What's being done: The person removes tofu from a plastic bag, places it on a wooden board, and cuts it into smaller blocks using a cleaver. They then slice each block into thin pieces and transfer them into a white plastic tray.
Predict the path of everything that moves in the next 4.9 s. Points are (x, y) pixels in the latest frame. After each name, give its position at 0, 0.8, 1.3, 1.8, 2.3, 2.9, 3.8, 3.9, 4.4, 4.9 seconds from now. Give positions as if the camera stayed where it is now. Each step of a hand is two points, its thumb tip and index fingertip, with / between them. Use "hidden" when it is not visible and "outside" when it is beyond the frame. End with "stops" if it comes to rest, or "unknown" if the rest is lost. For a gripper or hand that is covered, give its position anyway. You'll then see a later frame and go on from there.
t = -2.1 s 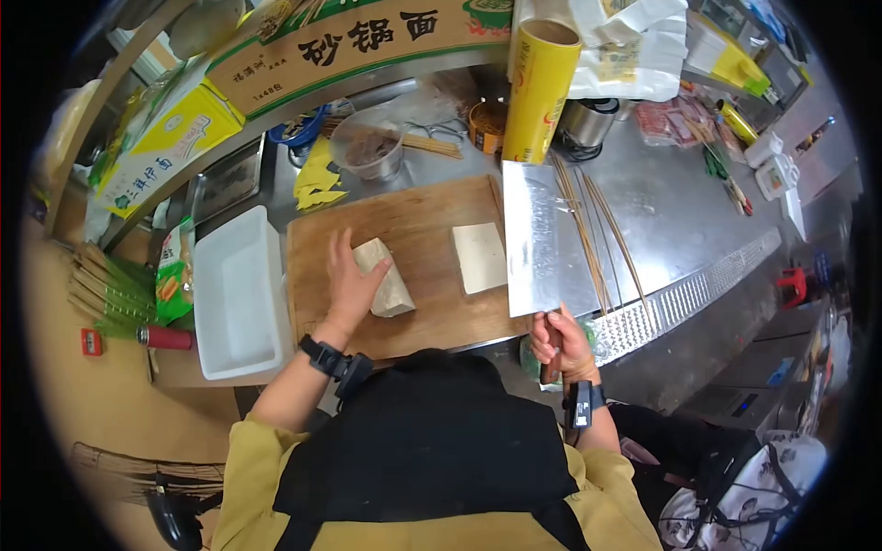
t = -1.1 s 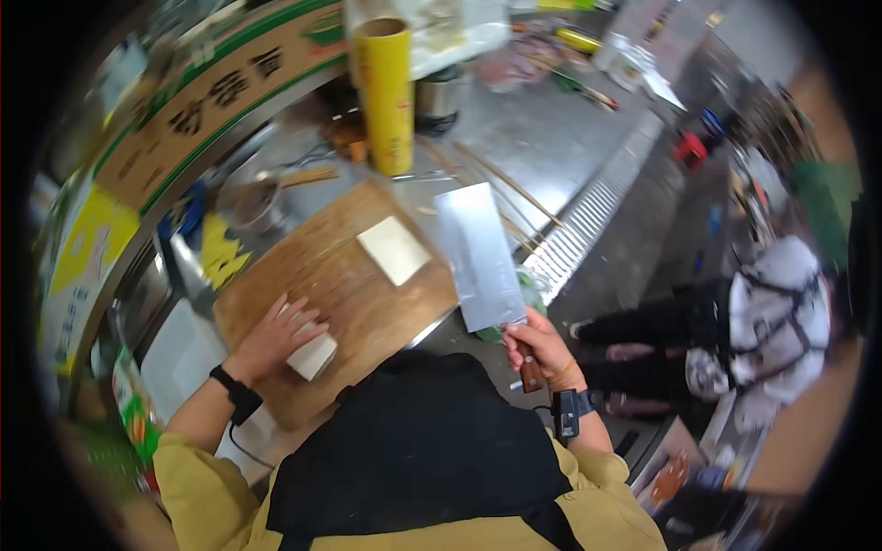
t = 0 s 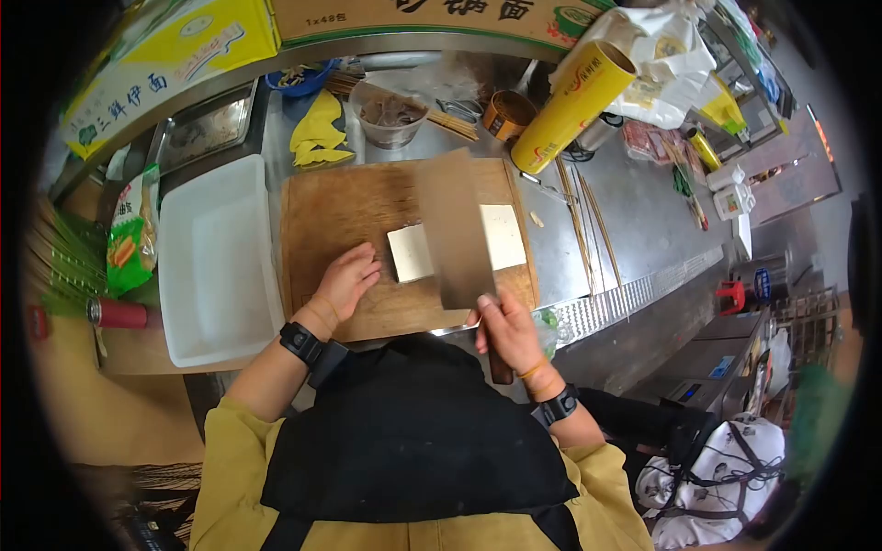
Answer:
steel cleaver with wooden handle: (459, 248) (422, 267) (417, 268) (410, 270) (404, 267) (432, 265) stops
left hand: (371, 253)/(371, 244) (395, 256)/(388, 231) (397, 256)/(392, 231) (403, 260)/(395, 233) (399, 255)/(390, 231) (401, 256)/(394, 232) stops
right hand: (481, 301)/(480, 307) (436, 325)/(444, 323) (433, 323)/(444, 319) (422, 319)/(432, 315) (419, 318)/(429, 314) (442, 324)/(453, 320) (442, 326)/(453, 324) (442, 326)/(453, 324) (433, 321)/(444, 316) (432, 319)/(443, 315)

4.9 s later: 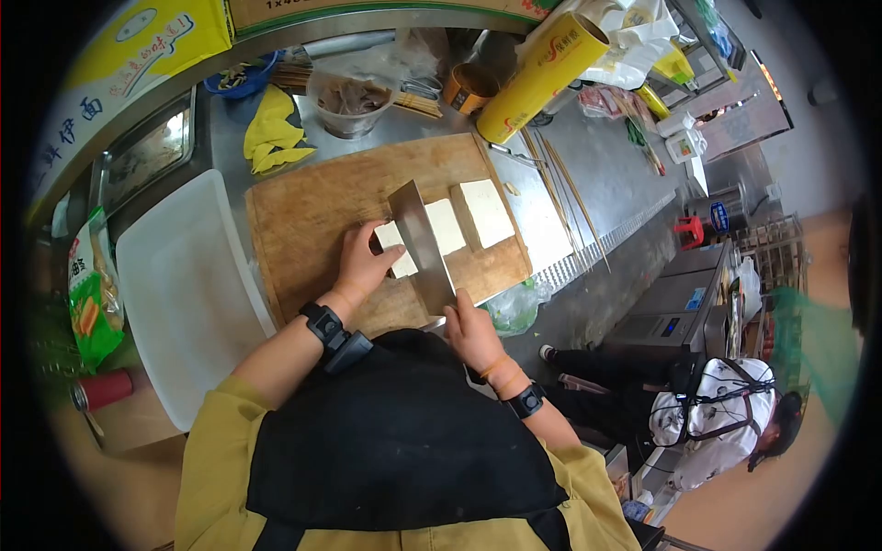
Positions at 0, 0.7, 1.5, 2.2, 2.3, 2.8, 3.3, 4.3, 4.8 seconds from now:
steel cleaver with wooden handle: (426, 258) (448, 256) (447, 256) (444, 258) (444, 257) (443, 256) (436, 257) (428, 255) (553, 257)
white tofu block: (420, 238) (423, 234) (429, 234) (428, 234) (427, 235) (428, 235) (428, 235) (431, 235) (438, 231)
left hand: (399, 250)/(385, 228) (411, 261)/(383, 206) (413, 267)/(403, 197) (414, 267)/(401, 199) (412, 268)/(400, 200) (412, 267)/(402, 211) (411, 268)/(401, 214) (409, 273)/(405, 237) (386, 272)/(419, 249)
right hand: (444, 311)/(454, 305) (469, 312)/(479, 304) (469, 313)/(480, 306) (469, 312)/(480, 307) (469, 312)/(480, 307) (469, 311)/(480, 308) (462, 313)/(471, 307) (451, 309)/(457, 301) (555, 312)/(556, 311)

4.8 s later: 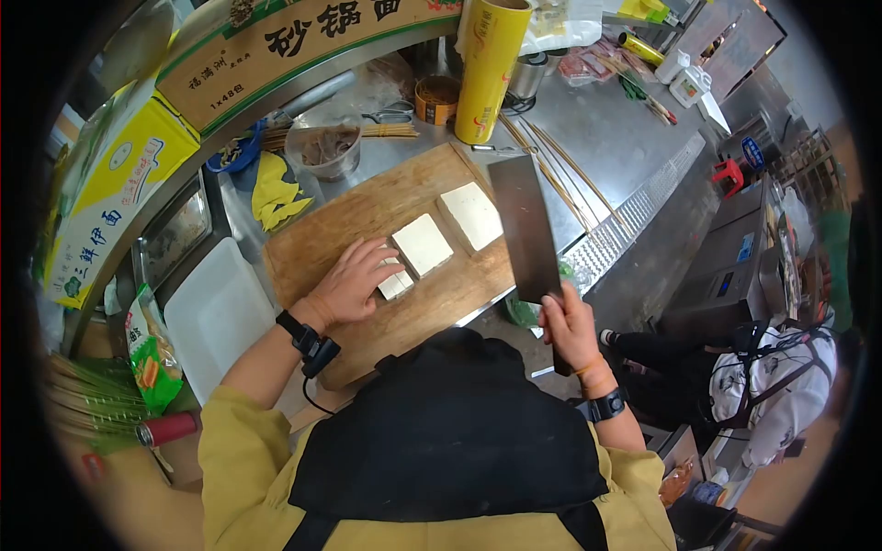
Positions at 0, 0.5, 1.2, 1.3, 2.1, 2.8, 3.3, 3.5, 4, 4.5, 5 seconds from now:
steel cleaver with wooden handle: (529, 244) (555, 258) (510, 235) (495, 234) (434, 255) (427, 259) (424, 260) (422, 262) (438, 241) (438, 248) (438, 249)
stack of tofu slices: (390, 277) (392, 278) (313, 251) stops
left hand: (376, 293)/(399, 267) (384, 274)/(404, 268) (319, 245)/(313, 240) (312, 242)/(301, 229) (408, 254)/(397, 237) (409, 252)/(402, 236) (413, 253)/(398, 237) stops
right hand: (543, 300)/(546, 299) (562, 306)/(561, 305) (534, 285)/(535, 284) (524, 283)/(525, 283) (466, 299)/(475, 294) (457, 305)/(467, 296) (451, 301)/(459, 291) (448, 302)/(455, 293) (466, 289)/(474, 281) stops

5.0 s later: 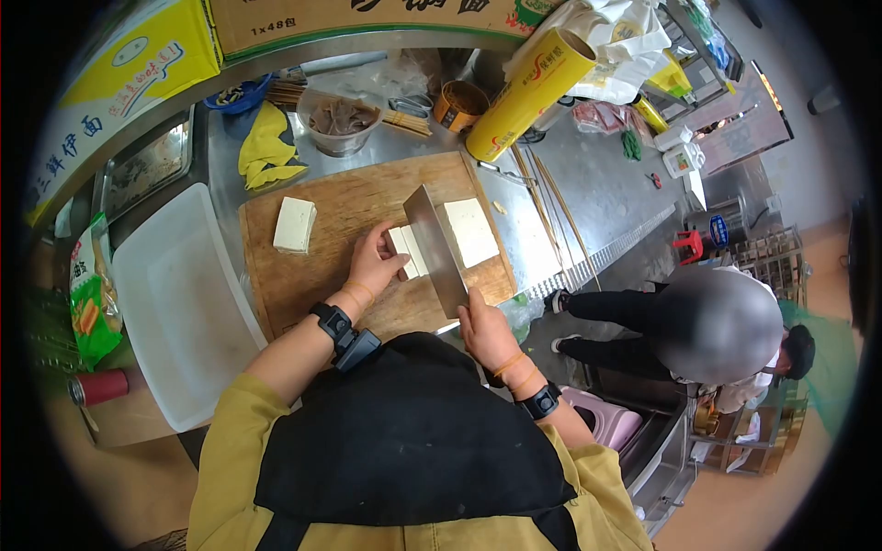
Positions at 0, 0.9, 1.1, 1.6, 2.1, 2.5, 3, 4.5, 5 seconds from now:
steel cleaver with wooden handle: (440, 260) (428, 262) (428, 262) (429, 264) (464, 255) (454, 262) (452, 261) (440, 255) (446, 258)
left hand: (405, 258)/(393, 227) (408, 254)/(394, 231) (408, 252)/(397, 227) (409, 253)/(397, 229) (409, 252)/(400, 226) (409, 253)/(402, 221) (409, 252)/(401, 220) (420, 246)/(413, 225) (416, 245)/(409, 225)
right hand: (460, 310)/(469, 305) (446, 307)/(453, 302) (447, 307)/(454, 301) (452, 307)/(458, 303) (484, 303)/(492, 304) (474, 312)/(483, 308) (474, 312)/(483, 305) (464, 316)/(465, 304) (465, 305)/(470, 297)

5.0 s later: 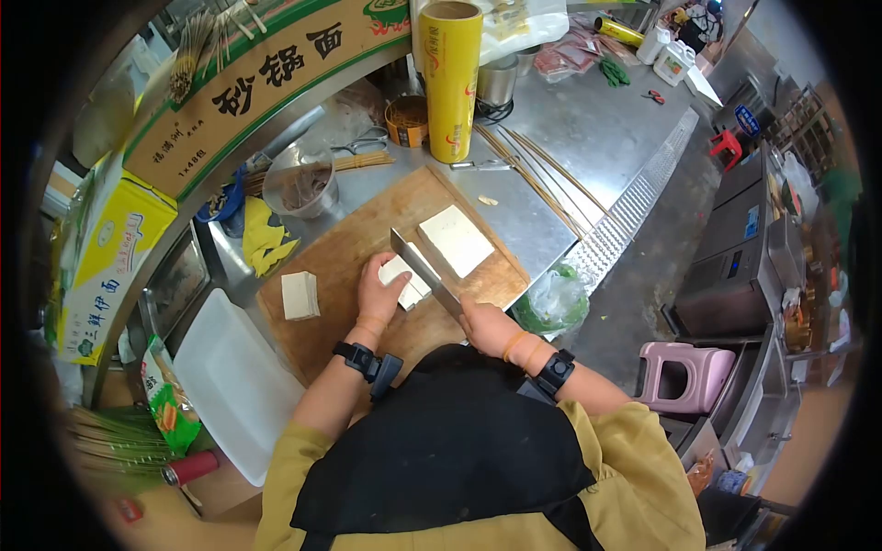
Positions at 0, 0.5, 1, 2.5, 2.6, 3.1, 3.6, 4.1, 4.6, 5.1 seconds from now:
steel cleaver with wooden handle: (430, 278) (431, 288) (433, 284) (445, 292) (450, 296) (466, 285) (475, 264) (477, 265) (442, 334) (448, 345)
white tofu block: (408, 277) (420, 283) (418, 282) (405, 289) (405, 289) (400, 283) (408, 288) (353, 250) stops
small flat tofu piece: hidden hidden hidden (432, 278) (439, 282) (450, 265) (441, 251) (439, 250) (426, 313) (387, 308)
left hand: (404, 275)/(391, 258) (426, 253)/(415, 253) (419, 233)/(414, 232) (413, 271)/(413, 259) (414, 271)/(415, 260) (393, 282)/(376, 245) (398, 296)/(420, 275) (357, 242)/(347, 234) (423, 336)/(430, 291) (397, 321)/(391, 305)
right hand: (463, 317)/(468, 307) (467, 328)/(461, 315) (478, 329)/(469, 316) (502, 333)/(483, 308) (511, 336)/(491, 310) (515, 324)/(500, 303) (528, 314)/(514, 290) (526, 320)/(514, 294) (521, 333)/(489, 325) (529, 328)/(497, 327)

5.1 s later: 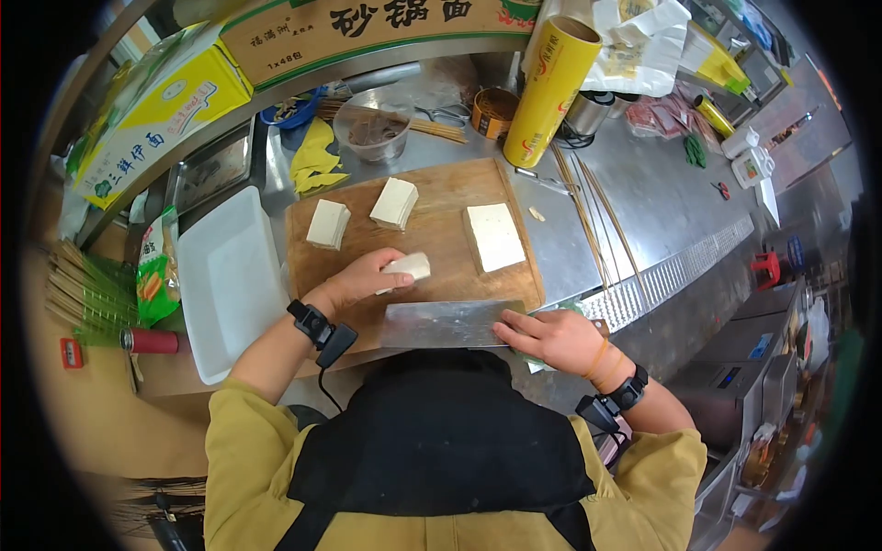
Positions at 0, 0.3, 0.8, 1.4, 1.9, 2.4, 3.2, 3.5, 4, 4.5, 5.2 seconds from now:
steel cleaver with wooden handle: (452, 324) (496, 285) (465, 282) (459, 285) (470, 282) (474, 278) (481, 278) (474, 278) (470, 281) (448, 280) (443, 279)
small flat tofu piece: (407, 269) (402, 268) (401, 273) (401, 274) (401, 274) (401, 274) (416, 269) (408, 267) (374, 286) (362, 287) (338, 274)
white plastic tray: (232, 282) (232, 282) (232, 282) (214, 290) (214, 291) (229, 290) stops
left hand: (412, 283)/(412, 267) (407, 284)/(394, 259) (384, 288)/(379, 268) (290, 327)/(258, 292) (261, 337)/(237, 300) (365, 305)/(351, 262) (419, 282)/(422, 257) (402, 278)/(398, 250) (370, 307)/(363, 276) (365, 310)/(362, 282) (278, 330)/(267, 302)
right hand: (531, 341)/(503, 326) (534, 334)/(522, 310) (491, 329)/(492, 314) (481, 331)/(488, 322) (487, 329)/(494, 322) (493, 325)/(497, 313) (498, 325)/(500, 313) (489, 327)/(494, 314) (479, 325)/(488, 317) (463, 330)/(471, 320) (459, 330)/(467, 320)

